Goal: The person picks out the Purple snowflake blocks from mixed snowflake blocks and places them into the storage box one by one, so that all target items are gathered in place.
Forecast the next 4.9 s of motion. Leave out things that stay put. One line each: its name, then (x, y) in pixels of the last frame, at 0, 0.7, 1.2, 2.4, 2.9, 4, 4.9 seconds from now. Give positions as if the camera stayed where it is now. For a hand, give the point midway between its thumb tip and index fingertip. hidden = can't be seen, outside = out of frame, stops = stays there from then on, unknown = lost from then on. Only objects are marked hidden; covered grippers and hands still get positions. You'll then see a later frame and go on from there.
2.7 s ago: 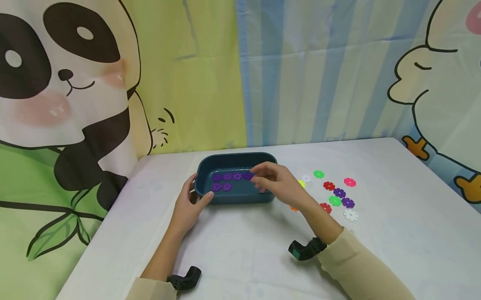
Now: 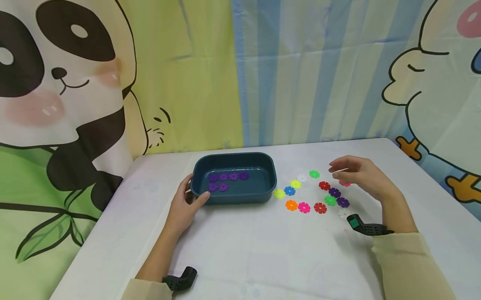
purple snowflake block: (334, 193) (334, 193) (334, 192) (336, 183) (341, 172) (324, 161) (296, 162)
right hand: (330, 170) (333, 186) (334, 192) (337, 182) (342, 170) (326, 160) (298, 159)

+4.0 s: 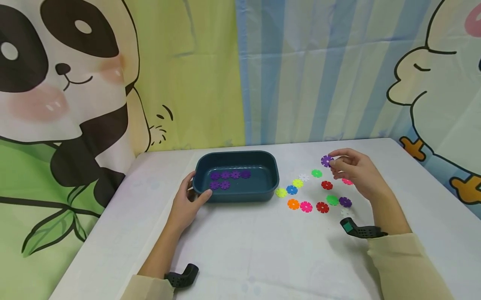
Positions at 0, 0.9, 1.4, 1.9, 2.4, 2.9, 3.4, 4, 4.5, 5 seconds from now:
purple snowflake block: (327, 161) (299, 161) (285, 159) (274, 160) (259, 162) (244, 166) (237, 170) (235, 177) (234, 181) (234, 184)
right hand: (329, 159) (301, 159) (287, 157) (276, 158) (261, 160) (243, 164) (235, 169) (234, 178) stops

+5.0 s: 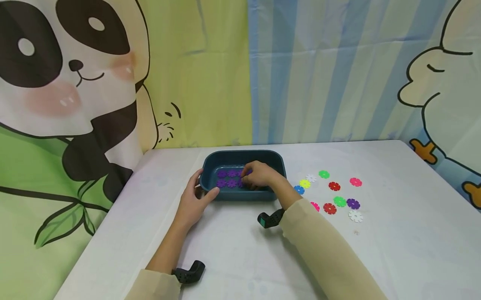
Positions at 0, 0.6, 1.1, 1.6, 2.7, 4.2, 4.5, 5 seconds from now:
right hand: (240, 180) (240, 173) (244, 166) (249, 168) (269, 174) (307, 180) (316, 180) (336, 181)

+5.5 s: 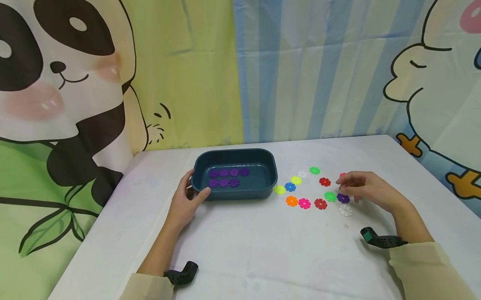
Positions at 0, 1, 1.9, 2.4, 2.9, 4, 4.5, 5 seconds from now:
purple snowflake block: (343, 197) (342, 196) (337, 175) (329, 164) (313, 156) (259, 156) (241, 161) (241, 174)
right hand: (337, 188) (341, 197) (338, 172) (332, 162) (315, 154) (260, 154) (241, 161) (242, 173)

